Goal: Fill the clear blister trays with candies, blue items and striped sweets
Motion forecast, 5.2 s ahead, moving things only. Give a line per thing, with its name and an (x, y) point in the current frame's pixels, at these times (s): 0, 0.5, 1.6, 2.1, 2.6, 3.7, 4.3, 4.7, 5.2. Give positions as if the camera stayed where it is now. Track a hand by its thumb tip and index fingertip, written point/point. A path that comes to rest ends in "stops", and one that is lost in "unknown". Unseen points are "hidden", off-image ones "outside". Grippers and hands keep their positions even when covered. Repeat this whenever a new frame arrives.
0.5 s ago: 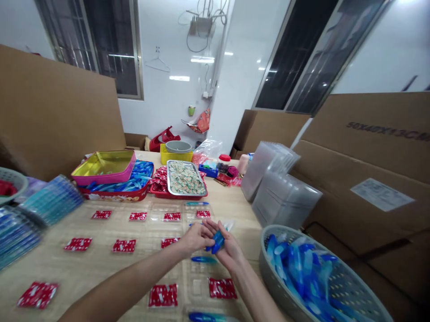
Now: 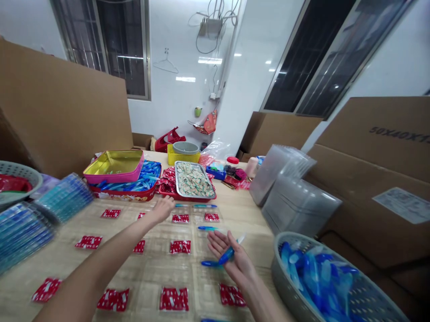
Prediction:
blue and teal pen: (229, 253) (224, 255) (169, 227) stops
bunch of blue pens: hidden hidden hidden hidden hidden (275, 290) outside outside outside
left hand: (169, 207)/(175, 209) (186, 220)/(188, 225) (171, 229)/(171, 228) (189, 218)/(187, 209) (192, 231)/(190, 220) (239, 302)/(243, 303) outside (154, 276)/(161, 279) outside
right hand: (226, 231)/(218, 232) (222, 231)/(216, 234) outside/(289, 298) outside/(375, 310) (309, 286)/(280, 260) (262, 265)/(263, 264) outside/(196, 318) (206, 314)/(210, 316) (219, 312)/(221, 316)

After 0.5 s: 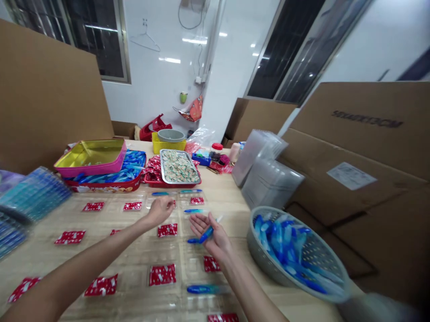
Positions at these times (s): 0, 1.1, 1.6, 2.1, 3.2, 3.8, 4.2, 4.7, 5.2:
blue and teal pen: (208, 233) (158, 214) (155, 215) stops
bunch of blue pens: hidden hidden hidden hidden (248, 254) outside (189, 314) (199, 307) (206, 304)
left hand: (173, 206)/(175, 210) (159, 215)/(158, 214) (176, 204)/(174, 196) (179, 215)/(178, 206) (219, 268)/(222, 269) (180, 313)/(184, 310) (143, 259)/(150, 260) (179, 303)/(173, 314) outside
right hand: (206, 212)/(200, 215) (276, 278)/(259, 259) (337, 273)/(319, 257) (277, 247)/(255, 231) (238, 235)/(239, 235) (180, 291)/(182, 288) (191, 283)/(195, 284) (202, 279)/(204, 282) (211, 286)/(213, 287)

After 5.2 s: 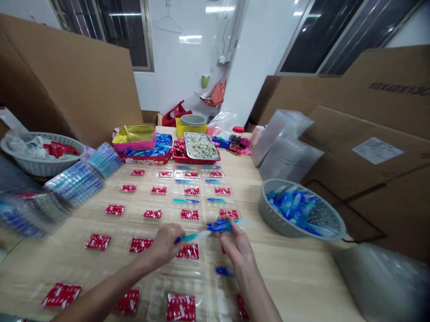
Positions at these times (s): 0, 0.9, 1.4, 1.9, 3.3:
bunch of blue pens: (222, 225) (206, 237) (219, 242) (194, 252) hidden
blue and teal pen: (190, 237) (177, 229) stops
left hand: (184, 241)/(184, 245) (197, 248)/(202, 234) (163, 276)/(169, 273) (181, 264)/(181, 261) (155, 261)/(162, 256)
right hand: (227, 216)/(228, 218) (205, 232)/(209, 227) (223, 231)/(225, 228) (198, 242)/(197, 237) (162, 241)/(155, 238)

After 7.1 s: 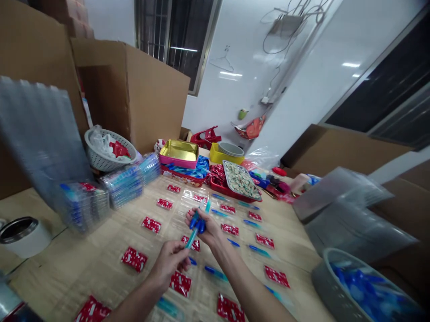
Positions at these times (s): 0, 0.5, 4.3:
bunch of blue pens: (199, 221) (217, 211) hidden
blue and teal pen: (192, 238) (189, 224) (186, 228)
left hand: (192, 249)/(189, 255) (177, 223)/(177, 227) (142, 263)/(146, 263)
right hand: (195, 208)/(195, 209) (209, 204)/(209, 206) (249, 205)/(255, 206)

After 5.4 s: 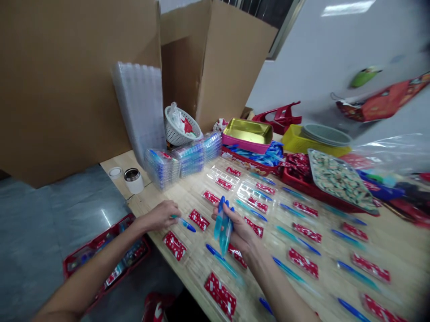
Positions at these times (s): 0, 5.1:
left hand: (178, 221)/(178, 223) (157, 210)/(156, 210)
right hand: (222, 204)/(218, 206) (236, 176)/(233, 174)

